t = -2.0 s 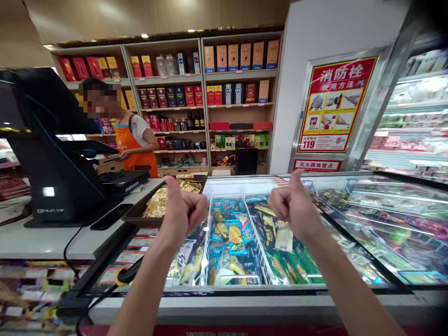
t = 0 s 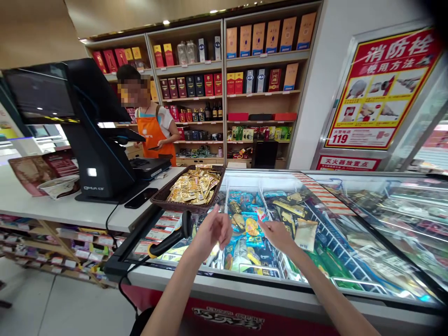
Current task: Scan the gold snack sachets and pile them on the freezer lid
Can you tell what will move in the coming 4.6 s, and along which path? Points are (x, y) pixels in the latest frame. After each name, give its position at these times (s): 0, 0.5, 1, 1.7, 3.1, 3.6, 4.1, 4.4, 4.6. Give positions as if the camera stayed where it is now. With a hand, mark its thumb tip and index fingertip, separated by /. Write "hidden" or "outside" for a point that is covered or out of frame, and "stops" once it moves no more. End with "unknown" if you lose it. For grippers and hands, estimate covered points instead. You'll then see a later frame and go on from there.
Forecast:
black handheld barcode scanner: (178, 234) (178, 234) (178, 234) (178, 234) (181, 218) (232, 207) (247, 206) (244, 214) (243, 213)
gold snack sachet: hidden hidden (203, 184) (226, 226) (266, 210) (265, 201) (271, 198) stops
left hand: (219, 204)/(220, 235) (170, 252)/(170, 269) (177, 260)/(180, 273) (223, 228)/(221, 221) (183, 230)/(175, 226) (237, 226)/(228, 228) (251, 221)/(244, 221) (250, 232)/(244, 232) (248, 231)/(243, 230)
right hand: (256, 219)/(271, 234) (201, 196)/(201, 199) (193, 193)/(196, 196) (226, 200)/(227, 206) (276, 210)/(280, 214) (275, 201)/(278, 207) (277, 196)/(286, 205) (275, 199)/(282, 206) (276, 199)/(281, 204)

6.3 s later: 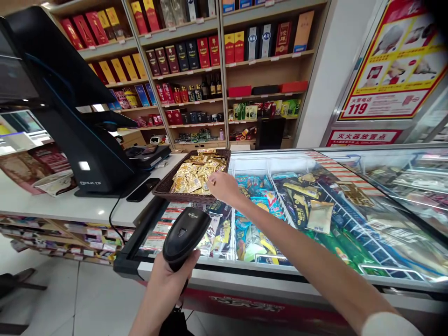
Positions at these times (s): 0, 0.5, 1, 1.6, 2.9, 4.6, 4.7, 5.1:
black handheld barcode scanner: (186, 235) (173, 241) (186, 229) (258, 194) (268, 206) (209, 222) (192, 225) (169, 239)
gold snack sachet: hidden hidden (212, 170) (285, 177) (270, 190) (357, 192) stops
left hand: (199, 248)/(190, 268) (186, 253)/(177, 272) (200, 242)/(192, 262) (270, 212)/(262, 213) (284, 226)/(276, 223) (223, 237)/(221, 238) (206, 239)/(205, 238) (182, 252)/(181, 264)

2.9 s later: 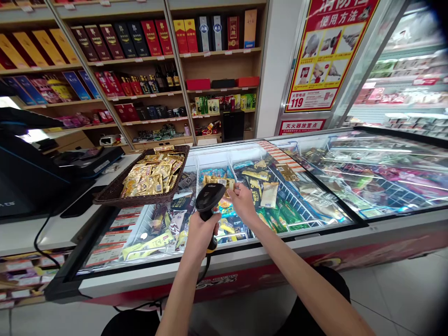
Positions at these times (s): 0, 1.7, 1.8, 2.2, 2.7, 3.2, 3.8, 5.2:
black handheld barcode scanner: (209, 199) (152, 226) (133, 233) (107, 254) (134, 241) (211, 201) (214, 201) (195, 233)
gold snack sachet: (221, 184) (287, 174) (287, 174) (287, 174) (287, 174) (287, 174) (287, 174) hidden
gold snack sachet: hidden hidden hidden hidden (168, 173) (238, 173) (237, 177) (288, 169)
left hand: (222, 214)/(218, 213) (166, 237)/(167, 238) (148, 243)/(149, 243) (122, 263)/(123, 275) (149, 251)/(143, 270) (222, 214)/(219, 218) (226, 215)/(221, 220) (208, 244)/(200, 260)

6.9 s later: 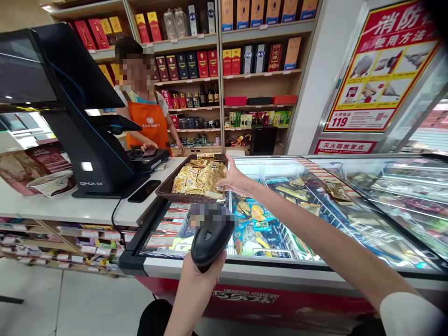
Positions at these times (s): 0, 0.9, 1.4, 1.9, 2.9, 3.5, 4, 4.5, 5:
black handheld barcode scanner: (211, 238) (263, 214) (268, 217) (261, 220) (245, 232) (211, 245) (209, 248) (215, 237) (253, 207)
gold snack sachet: (218, 179) (293, 184) (291, 189) (306, 183) (345, 192) (341, 193) stops
gold snack sachet: hidden hidden hidden hidden hidden hidden (197, 187) (231, 176) (275, 178)
left hand: (225, 250)/(218, 268) (278, 228)/(270, 234) (283, 235)/(275, 240) (279, 234)/(269, 239) (258, 242)/(253, 248) (225, 250)/(219, 261) (219, 252)/(219, 255) (229, 244)/(226, 254) (267, 220)/(259, 225)
right hand: (213, 184)/(215, 164) (304, 188)/(306, 194) (303, 192)/(306, 198) (321, 184)/(323, 189) (339, 191)/(352, 188) (199, 193)/(203, 192) (200, 193)/(204, 187) (233, 174)/(236, 174) (281, 179)/(283, 182)

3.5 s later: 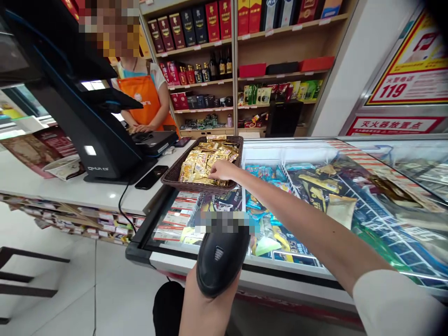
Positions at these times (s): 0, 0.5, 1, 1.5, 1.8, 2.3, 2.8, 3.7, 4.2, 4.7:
black handheld barcode scanner: (223, 254) (220, 257) (227, 243) (279, 207) (284, 198) (285, 185) (289, 183) (291, 195) (276, 200) (236, 202)
gold snack sachet: hidden (206, 173) (247, 163) (306, 166) (303, 163) (305, 153) (314, 156) (330, 168) (370, 180) (406, 191)
left hand: (241, 265)/(232, 274) (233, 267)/(232, 265) (246, 257)/(241, 266) (300, 226)/(286, 230) (305, 217)/(289, 219) (301, 204)/(288, 208) (302, 203)/(291, 208) (307, 216)/(295, 219) (294, 222)/(280, 222) (249, 224)/(237, 231)
right hand: (208, 181)/(213, 179) (209, 180)/(213, 174) (251, 160)/(255, 161) (314, 167)/(316, 171) (309, 167)/(311, 168) (309, 159)/(314, 159) (321, 159)/(325, 160) (339, 167)/(341, 168) unknown

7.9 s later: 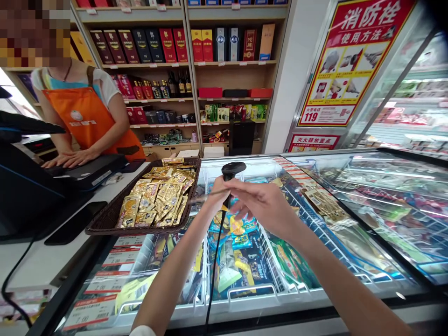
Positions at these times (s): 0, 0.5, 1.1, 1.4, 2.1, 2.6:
gold snack sachet: (210, 197) (249, 218) (250, 230) (275, 185) (255, 157) (256, 154)
right hand: (233, 194)/(220, 187) (269, 212)/(260, 200) (263, 233)/(254, 229) (271, 199)/(271, 193) (255, 160)/(260, 164) (254, 156)/(262, 161)

